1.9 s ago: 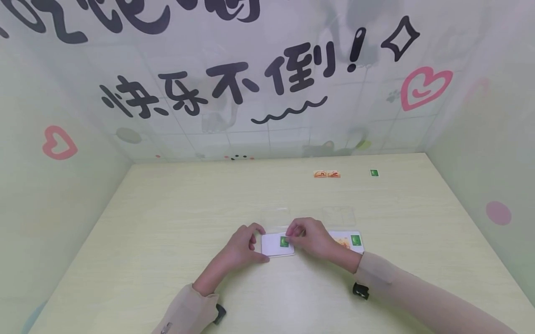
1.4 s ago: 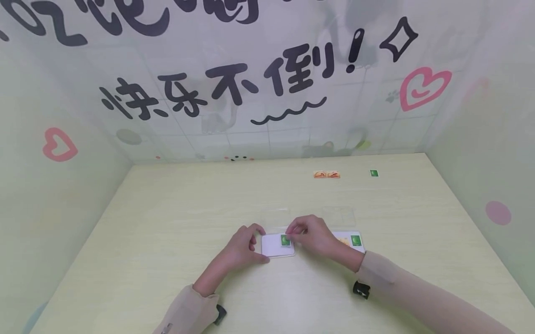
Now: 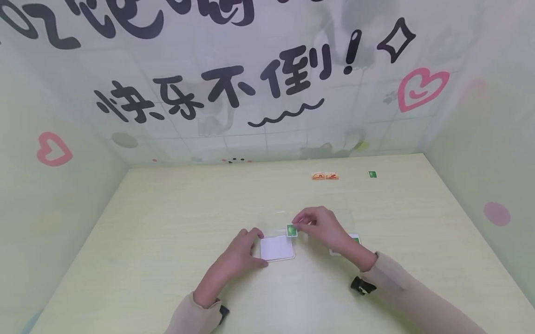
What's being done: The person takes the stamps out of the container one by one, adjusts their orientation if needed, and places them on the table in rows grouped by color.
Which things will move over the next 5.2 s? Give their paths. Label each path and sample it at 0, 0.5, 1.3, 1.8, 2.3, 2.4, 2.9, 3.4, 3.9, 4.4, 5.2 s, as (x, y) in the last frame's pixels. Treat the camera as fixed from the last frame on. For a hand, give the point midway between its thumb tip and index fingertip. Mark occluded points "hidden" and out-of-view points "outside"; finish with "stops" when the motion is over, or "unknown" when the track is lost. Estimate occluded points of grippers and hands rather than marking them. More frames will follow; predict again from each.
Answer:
green stamp: (292, 230) (295, 227) (298, 226) (305, 217) (316, 207) (320, 204) (330, 196) (338, 189) (344, 185) (348, 184) (353, 183)
right hand: (286, 226) (290, 222) (292, 220) (301, 213) (312, 202) (316, 199) (327, 191) (334, 185) (341, 181) (344, 180) (348, 178)

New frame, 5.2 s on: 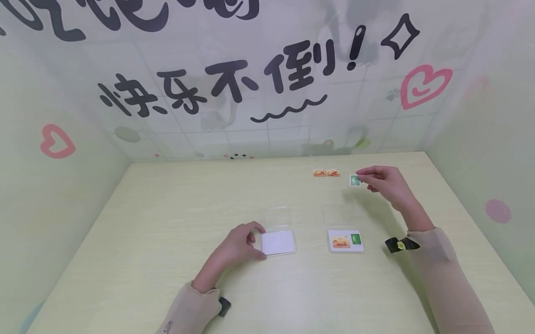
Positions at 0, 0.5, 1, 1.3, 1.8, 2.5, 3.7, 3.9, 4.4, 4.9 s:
green stamp: (355, 180) (359, 180) (360, 179) (361, 178) (361, 170) stops
right hand: (350, 175) (353, 174) (355, 174) (357, 173) (356, 166) stops

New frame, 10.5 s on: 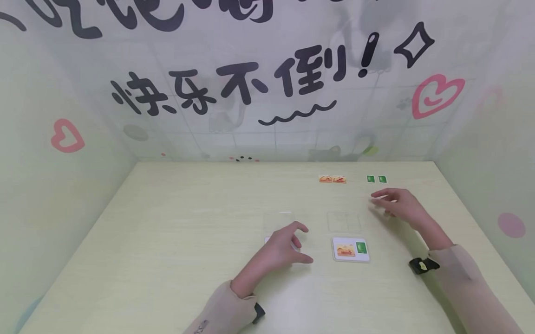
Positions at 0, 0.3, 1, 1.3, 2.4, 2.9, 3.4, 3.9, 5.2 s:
left hand: (302, 247) (308, 249) (317, 250) (320, 251) (326, 247) stops
right hand: (365, 199) (363, 202) (356, 211) (354, 219) (348, 240) (345, 246) stops

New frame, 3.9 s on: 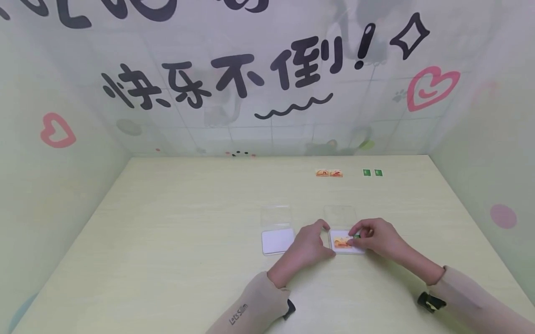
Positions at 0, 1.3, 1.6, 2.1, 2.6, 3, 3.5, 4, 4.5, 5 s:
orange stamp: (343, 242) (343, 242) (342, 238) (344, 237) (345, 237) (346, 235) (346, 228) (344, 223) (345, 216) (347, 207)
right hand: (342, 240) (343, 239) (343, 236) (343, 231) (344, 231) (344, 230) (344, 224) (344, 218) (345, 211) (347, 203)

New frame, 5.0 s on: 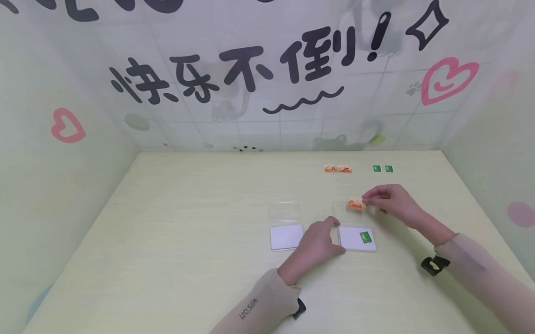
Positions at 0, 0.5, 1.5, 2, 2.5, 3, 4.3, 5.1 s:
orange stamp: (357, 204) (356, 197) (349, 188) (343, 182) (342, 179) (338, 176) (329, 170) (325, 167)
right hand: (356, 200) (354, 192) (347, 183) (342, 178) (339, 175) (335, 173) (327, 165) (322, 163)

